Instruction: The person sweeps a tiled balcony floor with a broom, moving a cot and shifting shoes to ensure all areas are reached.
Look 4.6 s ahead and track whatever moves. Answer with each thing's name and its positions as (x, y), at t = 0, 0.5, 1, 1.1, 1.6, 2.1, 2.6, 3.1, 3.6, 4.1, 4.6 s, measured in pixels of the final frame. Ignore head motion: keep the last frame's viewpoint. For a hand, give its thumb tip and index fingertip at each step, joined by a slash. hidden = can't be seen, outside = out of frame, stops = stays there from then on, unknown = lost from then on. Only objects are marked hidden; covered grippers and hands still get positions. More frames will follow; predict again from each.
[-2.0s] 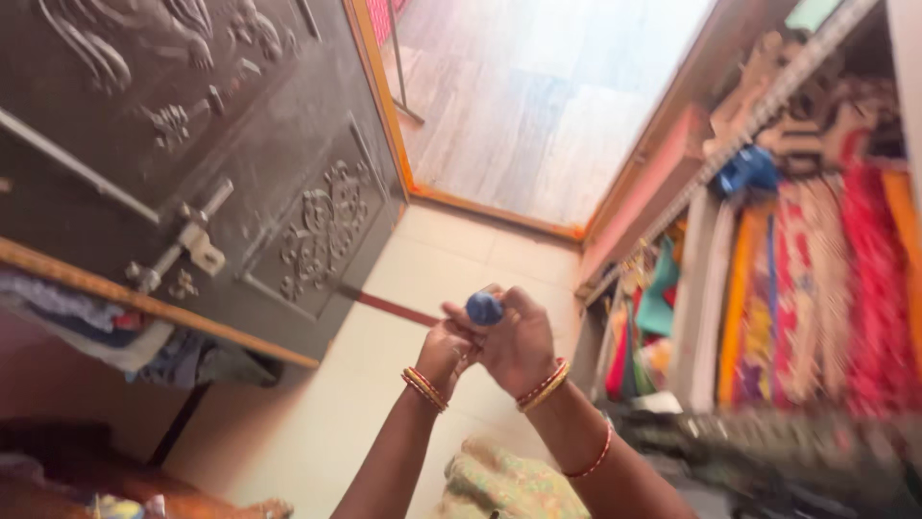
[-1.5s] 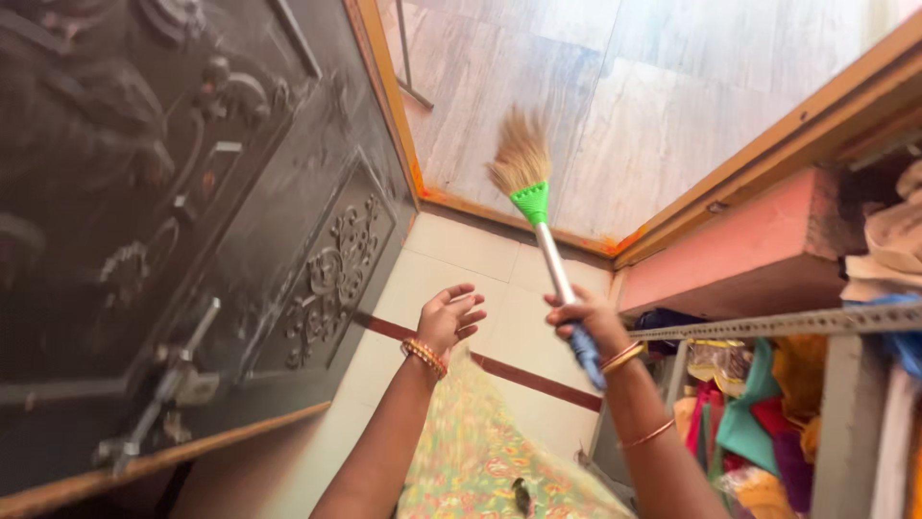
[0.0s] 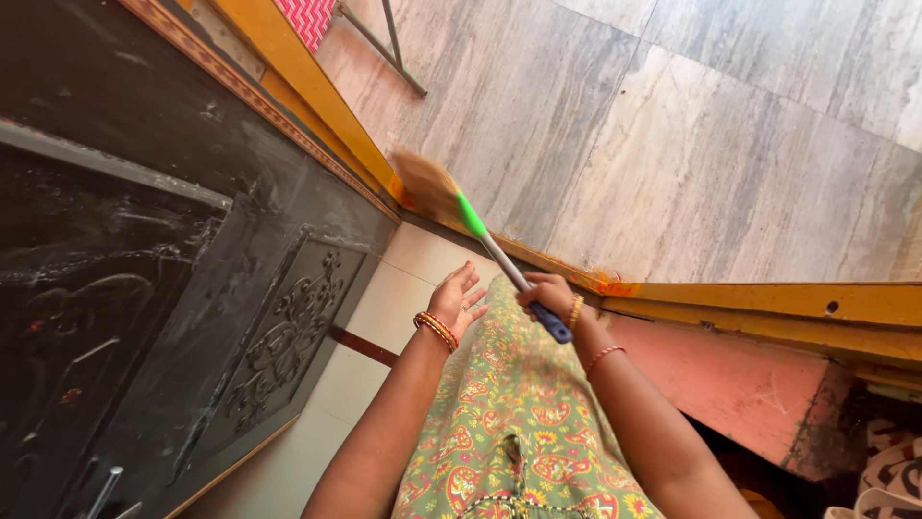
grass broom with green collar and blue grip: (474, 222) (585, 203) (534, 276) (592, 284) (580, 234) (664, 261) (627, 293) (712, 157) (645, 225) outside (600, 155)
left hand: (468, 265)/(470, 265) (476, 286)/(496, 282) (444, 323)/(469, 325) (459, 323)/(483, 326) (552, 311)/(555, 319) (590, 354)/(590, 337) (616, 343)/(615, 316) (644, 254)/(648, 254) (607, 220)/(604, 217) (577, 93)/(582, 71) (563, 104)/(560, 110)
right hand: (522, 299)/(522, 276) (567, 280)/(570, 272) (560, 324)/(563, 324) (598, 322)/(598, 321) (568, 330)/(574, 319) (578, 318)/(589, 317) (588, 284)/(583, 292) (636, 247)/(633, 254) (580, 229)/(564, 222) (569, 85)/(561, 91) (537, 133)/(527, 124)

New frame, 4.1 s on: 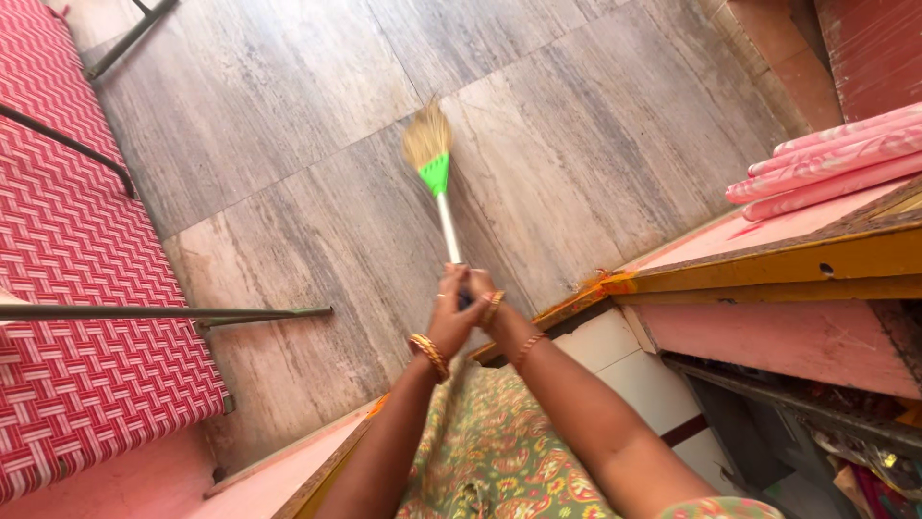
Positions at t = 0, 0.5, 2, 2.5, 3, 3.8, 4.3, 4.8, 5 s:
grass broom with green collar and blue grip: (436, 182) (542, 302) (509, 67) (670, 91) (606, 46) (737, 127) outside (816, 57) (808, 54)
left hand: (484, 293)/(465, 266) (487, 319)/(483, 310) (509, 142)/(495, 150) (611, 145)/(594, 171) (593, 100)/(576, 117) (675, 122)/(666, 129) (593, 33)/(584, 62) (729, 39)/(721, 58) (744, 18)/(736, 39)
right hand: (456, 262)/(456, 272) (473, 316)/(460, 320) (488, 160)/(489, 168) (585, 183)/(589, 186) (557, 122)/(557, 128) (680, 145)/(673, 153) (598, 20)/(596, 27) (747, 98)/(743, 106) (765, 91)/(757, 101)

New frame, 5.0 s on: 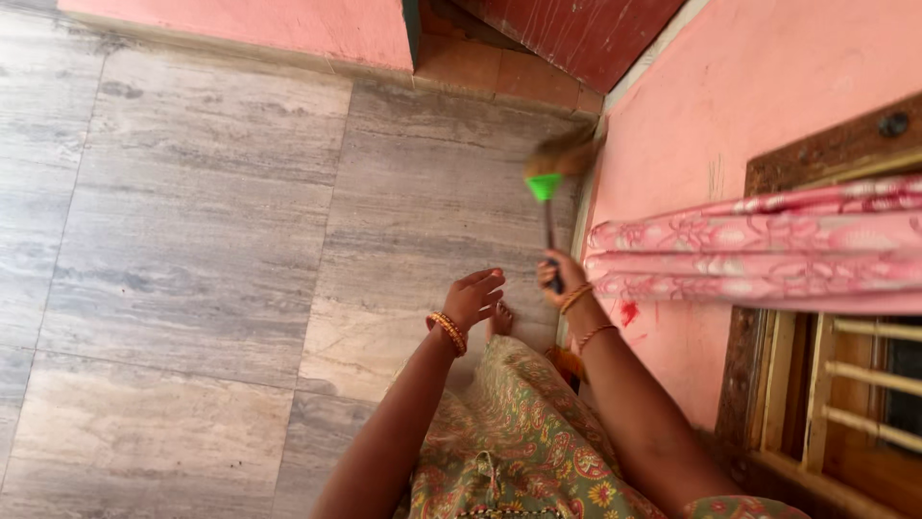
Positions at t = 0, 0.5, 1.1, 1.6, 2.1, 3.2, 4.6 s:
grass broom with green collar and blue grip: (545, 193) (374, 193) (583, 158) (468, 155) (568, 206) (514, 251) (240, 371)
left hand: (493, 279)/(498, 273) (442, 267)/(447, 268) (472, 284)/(485, 284) (469, 255)/(480, 253) (477, 280)/(488, 278) (417, 341)/(430, 332) (315, 426)/(325, 414)
right hand: (548, 249)/(549, 257) (465, 270)/(452, 263) (554, 235)/(563, 222) (520, 237)/(516, 208) (566, 261)/(568, 262) (494, 311)/(498, 311) (324, 436)/(320, 418)

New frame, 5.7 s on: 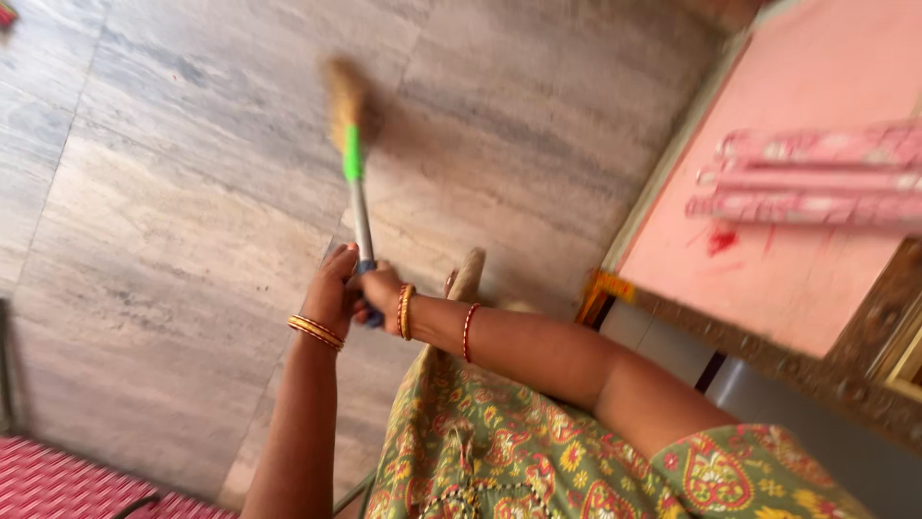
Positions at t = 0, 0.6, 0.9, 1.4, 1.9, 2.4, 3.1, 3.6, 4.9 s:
grass broom with green collar and blue grip: (353, 166) (580, 104) outside outside outside outside outside outside outside
left hand: (348, 254)/(357, 248) (545, 177)/(544, 185) (438, 107)/(439, 107) outside/(509, 12) outside outside outside outside outside
right hand: (352, 282)/(359, 276) (546, 162)/(532, 172) (445, 92)/(440, 92) outside outside outside outside outside outside

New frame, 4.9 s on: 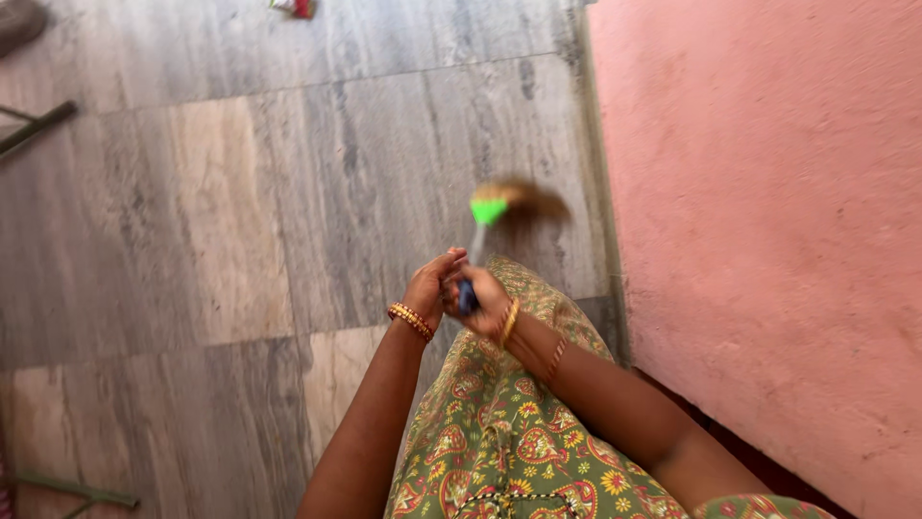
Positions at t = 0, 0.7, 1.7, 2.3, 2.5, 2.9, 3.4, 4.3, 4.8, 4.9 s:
grass broom with green collar and blue grip: (486, 216) (496, 377) (520, 297) (504, 54) (512, 53) (437, 129) (327, 162) (400, 414) (334, 283) (342, 355)
left hand: (449, 252)/(461, 252) (474, 380)/(486, 383) (477, 333)/(489, 324) (495, 152)/(506, 147) (492, 156)/(505, 155) (442, 204)/(448, 198) (430, 336)/(438, 314) (452, 362)/(453, 346) (456, 344)/(454, 328) (465, 376)/(463, 362)
right hand: (459, 264)/(455, 272) (484, 447)/(492, 459) (502, 343)/(497, 345) (523, 130)/(534, 135) (546, 164)/(555, 168) (449, 191)/(450, 196) (450, 235)/(449, 229) (479, 337)/(473, 333) (439, 285)/(440, 278) (448, 344)/(449, 336)

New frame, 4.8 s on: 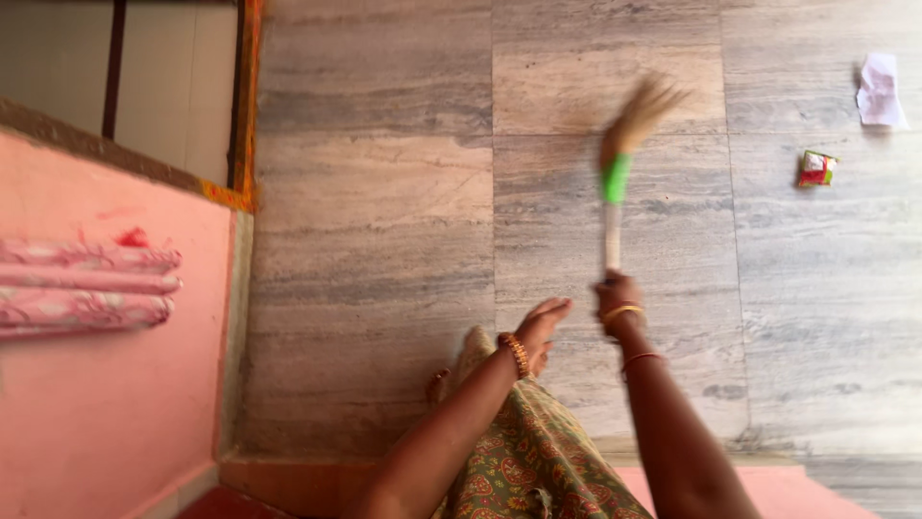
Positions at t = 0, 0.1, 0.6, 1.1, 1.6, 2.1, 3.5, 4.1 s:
grass broom with green collar and blue grip: (614, 187) (543, 186) (476, 285) (609, 240) (586, 332) (619, 249) (348, 108) (505, 92)
left hand: (569, 300)/(561, 297) (530, 304)/(522, 301) (529, 363)/(525, 358) (545, 329)/(544, 328) (583, 391)/(590, 394) (536, 342)/(541, 341) (402, 182)/(408, 190) (479, 175)/(477, 171)
right hand: (596, 286)/(600, 287) (538, 288)/(542, 289) (538, 364)/(531, 353) (586, 343)/(588, 335) (641, 448)/(636, 430) (601, 368)/(605, 359) (401, 230)/(399, 209) (486, 186)/(495, 188)

